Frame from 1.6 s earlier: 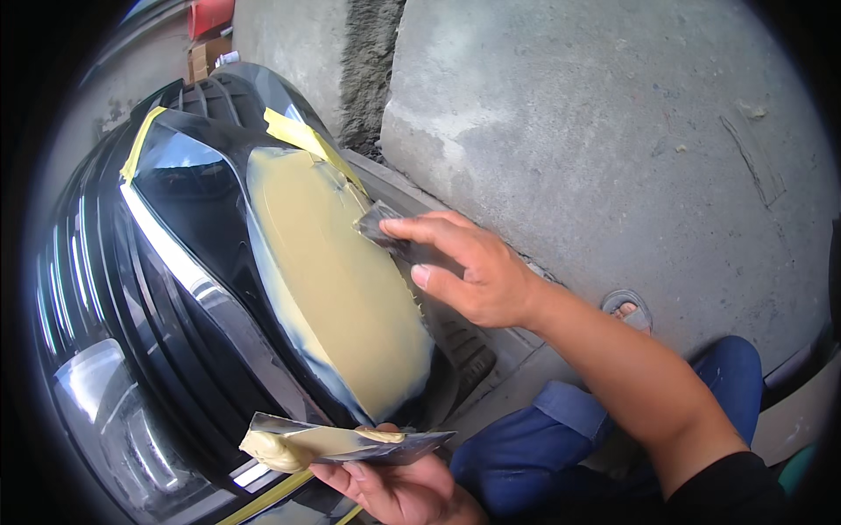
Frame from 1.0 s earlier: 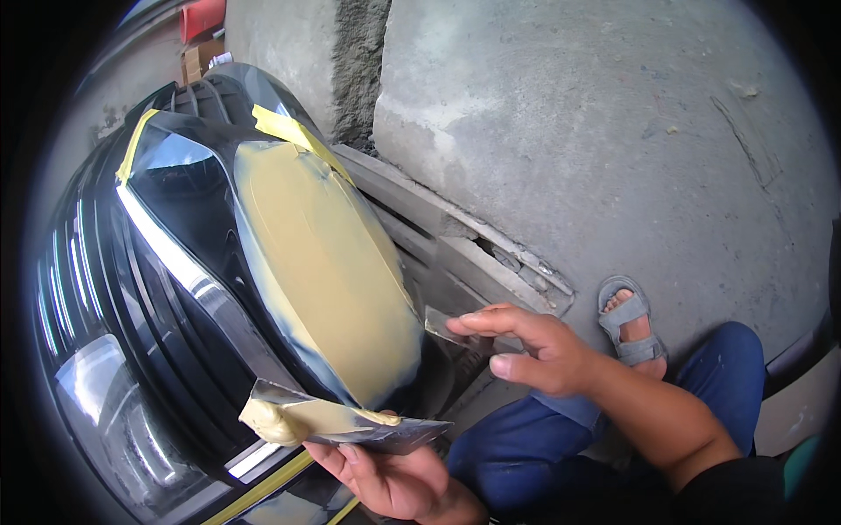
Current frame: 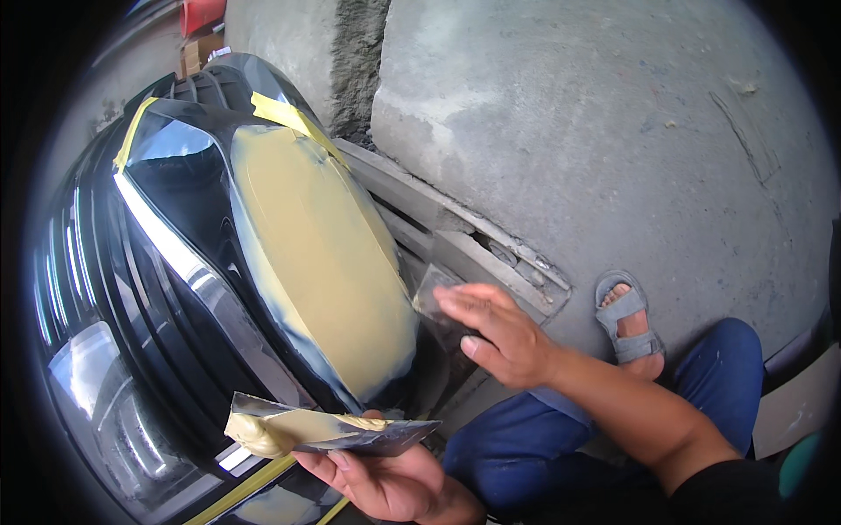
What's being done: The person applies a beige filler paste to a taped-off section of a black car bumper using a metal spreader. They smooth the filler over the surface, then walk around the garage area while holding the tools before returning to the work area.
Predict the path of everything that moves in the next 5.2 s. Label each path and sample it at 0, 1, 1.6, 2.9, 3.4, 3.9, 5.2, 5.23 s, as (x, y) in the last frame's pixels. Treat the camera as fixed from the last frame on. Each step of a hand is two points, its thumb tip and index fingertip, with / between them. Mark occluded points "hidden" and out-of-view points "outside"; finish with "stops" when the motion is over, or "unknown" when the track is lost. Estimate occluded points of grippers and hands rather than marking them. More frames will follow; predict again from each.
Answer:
metal filler spreader: (447, 304) (447, 322) (453, 338) hidden outside (309, 121) (235, 153) (230, 158)
dark metal filler palette plate: (331, 429) (334, 430) (341, 416) (213, 499) (104, 263) (111, 287) (102, 277) (102, 279)
left hand: (328, 461)/(288, 432) (332, 462)/(293, 436) (337, 446)/(297, 415) outside/(198, 487) (98, 315)/(96, 268) (106, 298)/(122, 258) (92, 272)/(123, 252) (93, 274)/(123, 253)
right hand: (473, 342)/(446, 300) (469, 350)/(443, 309) (482, 385)/(452, 328) unknown

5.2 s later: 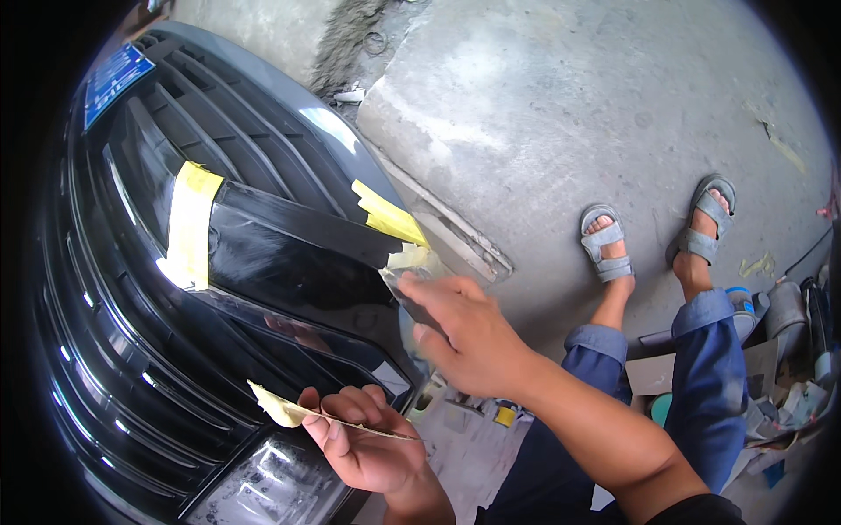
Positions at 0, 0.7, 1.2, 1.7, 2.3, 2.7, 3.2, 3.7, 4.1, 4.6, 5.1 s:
metal filler spreader: (418, 304) (443, 377) (440, 265) (426, 316) (419, 331) (488, 329) (485, 313) (446, 275) (448, 278) (454, 284) (457, 279)
dark metal filler palette plate: (334, 419) (354, 368) (334, 389) (323, 394) (332, 386) (359, 357) (336, 378) stops
left hand: (327, 424)/(306, 383) (347, 404)/(318, 365) (333, 416)/(299, 381) (321, 422)/(288, 388) (327, 413)/(295, 379) (360, 393)/(323, 358) (354, 413)/(304, 392) (344, 407)/(298, 379) stops
right hand: (425, 327)/(410, 282) (465, 403)/(434, 341) (444, 282)/(435, 243) (434, 343)/(424, 290) (428, 361)/(421, 302) (501, 370)/(480, 320) (491, 346)/(474, 305) (449, 296)/(446, 259) (452, 303)/(450, 266) (454, 308)/(450, 272) (461, 301)/(453, 269)

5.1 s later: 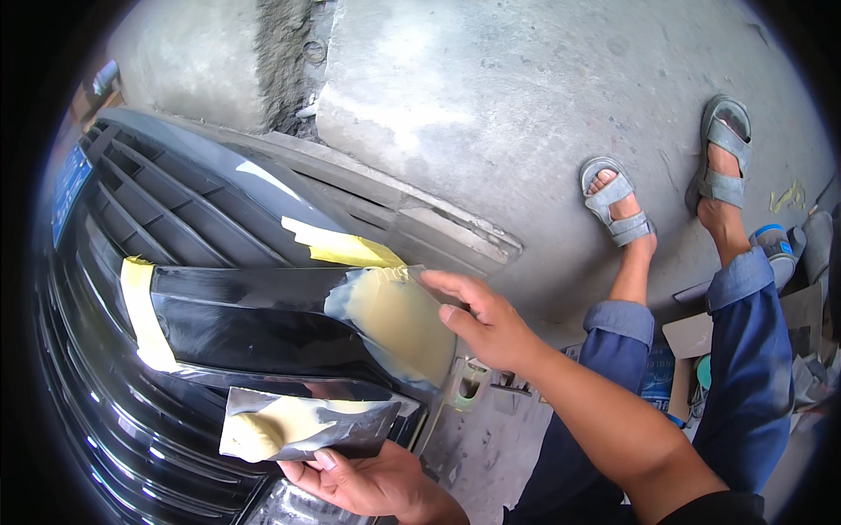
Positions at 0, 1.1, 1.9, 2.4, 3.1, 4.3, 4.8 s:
metal filler spreader: (436, 289) (435, 288) (413, 279) (480, 324) (389, 283) (377, 268) (467, 299)
dark metal filler palette plate: (307, 427) (353, 436) (384, 413) (403, 382) (403, 414) (414, 403) (416, 392)
left hand: (312, 460)/(273, 432) (363, 463)/(323, 438) (397, 434)/(360, 426) (412, 411)/(373, 397) (417, 435)/(378, 427) (427, 424)/(387, 417) (427, 416)/(386, 404)
right hand: (445, 314)/(431, 278) (478, 319)/(433, 287) (453, 297)/(415, 290) (512, 351)/(469, 334) (438, 290)/(390, 294) (428, 275)/(381, 270) (501, 319)/(460, 306)

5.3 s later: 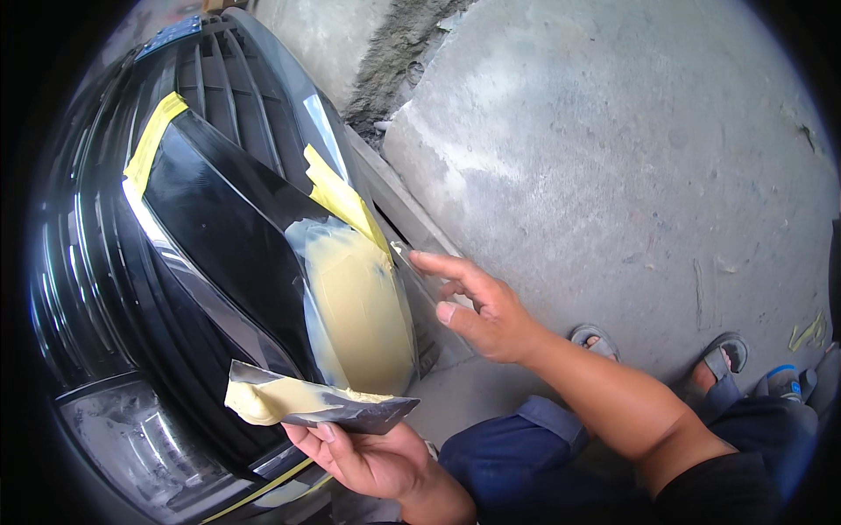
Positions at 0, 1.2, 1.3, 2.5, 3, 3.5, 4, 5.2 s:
metal filler spreader: (423, 278) (396, 264) (392, 267) (376, 224) (413, 258) (421, 265) (424, 269) (444, 369)
dark metal filler palette plate: (319, 402) hidden hidden (323, 407) (323, 405) (323, 404) (323, 402) (320, 380)
right hand: (443, 313)/(423, 260) (427, 315)/(397, 271) (424, 318)/(394, 276) (418, 249)/(375, 211) (446, 277)/(401, 246) (454, 281)/(411, 251) (457, 285)/(416, 257) (486, 398)/(442, 365)

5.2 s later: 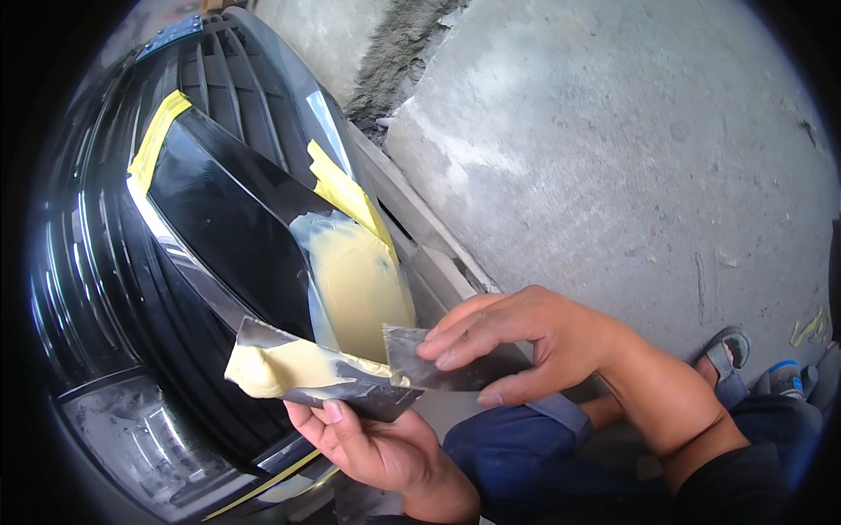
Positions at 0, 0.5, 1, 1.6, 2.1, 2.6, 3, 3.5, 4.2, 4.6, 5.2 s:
metal filler spreader: (447, 361) (413, 282) (427, 292) (448, 299) (428, 336) (492, 475) outside hidden hidden hidden hidden
dark metal filler palette plate: (323, 373) (316, 404) (313, 404) (315, 399) (307, 387) (313, 403) outside hidden hidden hidden hidden
left hand: (323, 413)/(285, 376) (318, 434)/(279, 401) (316, 433)/(276, 402) (315, 429)/(278, 398) (312, 424)/(277, 381) (311, 435)/(287, 363) outside/(169, 487) unknown
right hand: (489, 390)/(444, 356) (420, 319)/(407, 269) (441, 329)/(424, 282) (467, 325)/(444, 288) (471, 361)/(428, 315) (471, 509)/(370, 270) unknown

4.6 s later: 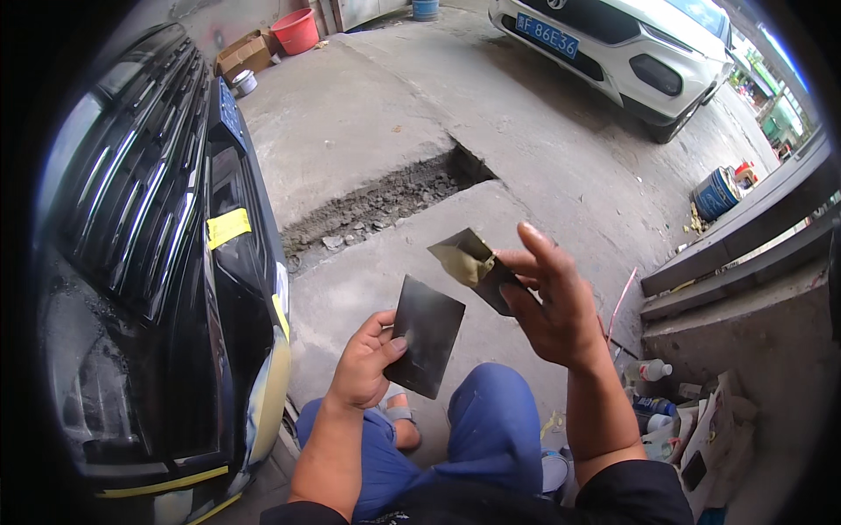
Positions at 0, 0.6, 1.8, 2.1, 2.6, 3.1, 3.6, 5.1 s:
metal filler spreader: (481, 272) (513, 314) hidden hidden hidden (727, 185) outside outside
dark metal filler palette plate: (424, 336) (472, 351) hidden hidden hidden (675, 1) outside outside
left hand: (402, 341)/(409, 314) (451, 347)/(466, 321) unknown
right hand: (505, 292)/(521, 229) (551, 349)/(529, 318) unknown

